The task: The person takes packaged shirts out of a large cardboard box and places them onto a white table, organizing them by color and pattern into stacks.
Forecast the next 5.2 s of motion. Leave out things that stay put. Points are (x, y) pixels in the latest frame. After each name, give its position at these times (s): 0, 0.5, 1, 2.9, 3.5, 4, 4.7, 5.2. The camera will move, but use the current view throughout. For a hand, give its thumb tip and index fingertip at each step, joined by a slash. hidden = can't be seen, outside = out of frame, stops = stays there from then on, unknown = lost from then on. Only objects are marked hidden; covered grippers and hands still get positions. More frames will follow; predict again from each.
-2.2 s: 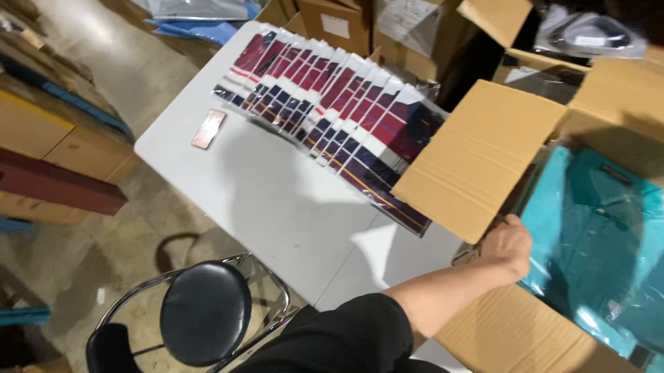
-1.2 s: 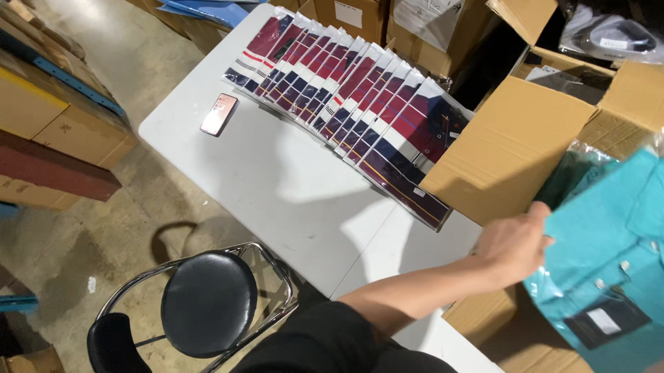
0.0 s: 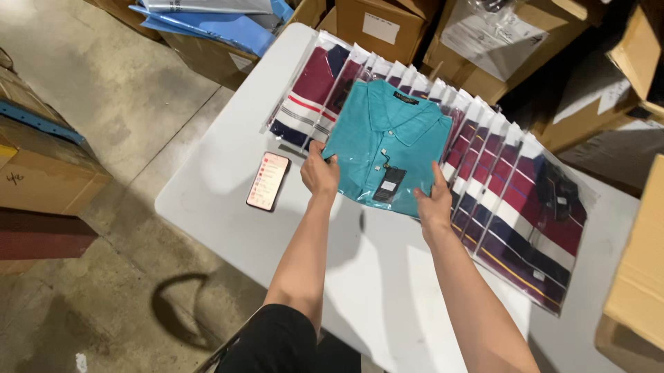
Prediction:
packaged teal polo shirt: (389, 147) (343, 101) (340, 95) (302, 97) stops
packaged teal polo shirt: hidden hidden hidden outside outside (534, 231) (462, 201) (401, 127)
left hand: (333, 158)/(324, 152) (296, 118)/(285, 112) (345, 147)/(336, 135) outside outside (498, 248)/(509, 207) (402, 208)/(416, 176) (338, 146)/(339, 117)
right hand: (417, 191)/(436, 166) (366, 142)/(376, 120) (354, 172)/(352, 152) outside outside unknown

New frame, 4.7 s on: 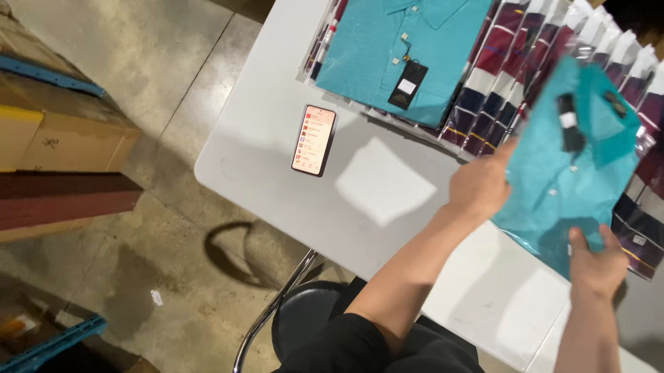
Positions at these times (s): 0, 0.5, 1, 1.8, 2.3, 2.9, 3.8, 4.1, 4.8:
packaged teal polo shirt: (569, 164) (493, 74) (460, 68) (448, 61) (447, 64) (448, 61) (384, 26) stops
left hand: (496, 182)/(517, 139) (405, 100)/(409, 59) (372, 72)/(369, 44) (426, 74)/(408, 45) (424, 78)/(407, 50) (423, 78)/(407, 50) (613, 206)/(651, 194) outside outside
right hand: (569, 226)/(594, 226) (532, 133)/(562, 113) (479, 111)/(502, 91) (437, 116)/(451, 84) (433, 119)/(448, 86) (431, 120)/(445, 88) outside outside outside

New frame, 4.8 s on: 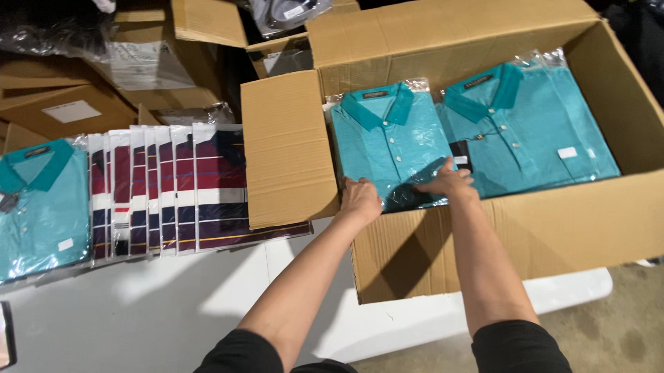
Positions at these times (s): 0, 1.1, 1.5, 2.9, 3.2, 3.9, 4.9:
packaged teal polo shirt: (392, 145) (361, 172) (208, 194) (6, 215) (7, 207) (21, 205) (16, 207)
left hand: (381, 199)/(364, 184) (312, 208)/(319, 186) (194, 257)/(190, 212) outside outside outside (13, 252)/outside
right hand: (414, 191)/(448, 158) (413, 190)/(407, 175) unknown

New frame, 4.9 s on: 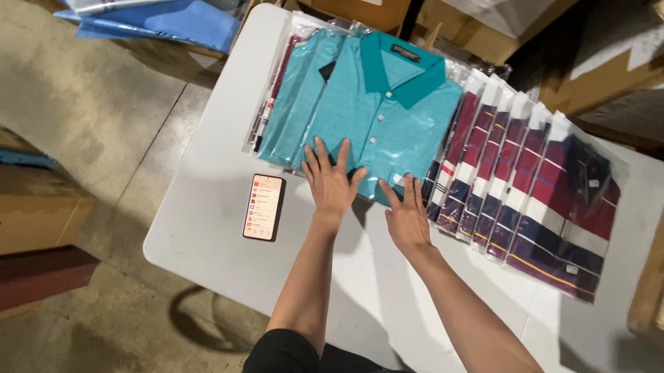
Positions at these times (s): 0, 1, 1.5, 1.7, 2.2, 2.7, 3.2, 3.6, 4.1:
packaged teal polo shirt: (384, 119) (340, 101) stops
left hand: (362, 165)/(341, 138) outside outside outside outside outside outside outside (532, 316)/(556, 277)
right hand: (388, 209)/(383, 178) outside outside outside outside outside outside outside (657, 351)/outside

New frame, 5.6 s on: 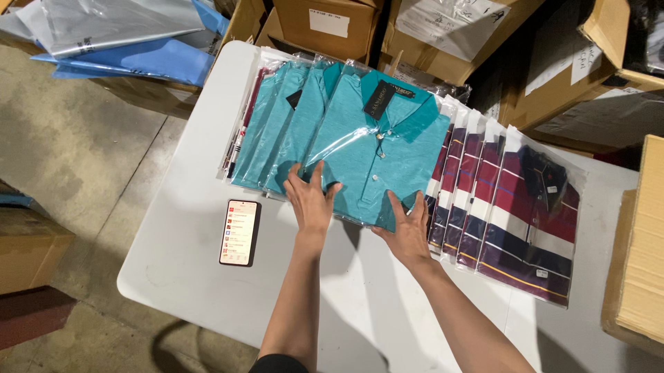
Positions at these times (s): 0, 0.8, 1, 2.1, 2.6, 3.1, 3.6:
packaged teal polo shirt: (376, 148) (376, 139) (377, 146) (336, 135) stops
left hand: (342, 187)/(321, 165) (365, 212)/(352, 177) (370, 213)/(359, 178) outside outside outside/(660, 301) outside
right hand: (372, 230)/(391, 193) (378, 230)/(370, 200) (386, 232)/(375, 199) outside outside outside outside

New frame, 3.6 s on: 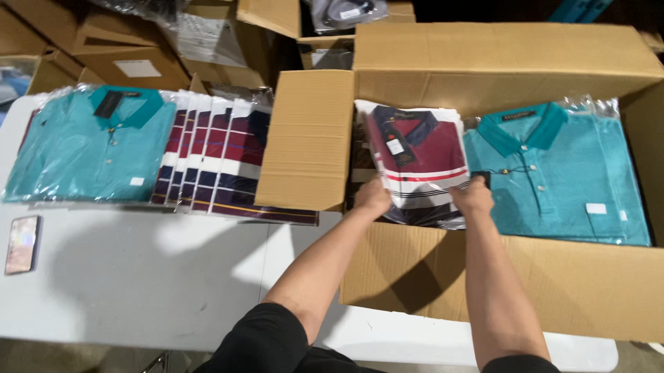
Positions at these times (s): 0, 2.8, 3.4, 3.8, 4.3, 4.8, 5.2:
packaged maroon striped polo shirts: (417, 166) (334, 199) (97, 148) (109, 138) (133, 142) (114, 137) (122, 133)
left hand: (389, 189)/(382, 183) (260, 236)/(255, 231) (60, 182)/(51, 184) (72, 163)/(64, 165) (99, 165)/(80, 158) (97, 174)/(79, 169) (101, 199)/(87, 158)
right hand: (447, 190)/(475, 185) (403, 243)/(424, 226) (163, 184)/(174, 181) (162, 169)/(178, 171) (187, 176)/(203, 175) (138, 199)/(167, 167) (150, 202)/(151, 173)

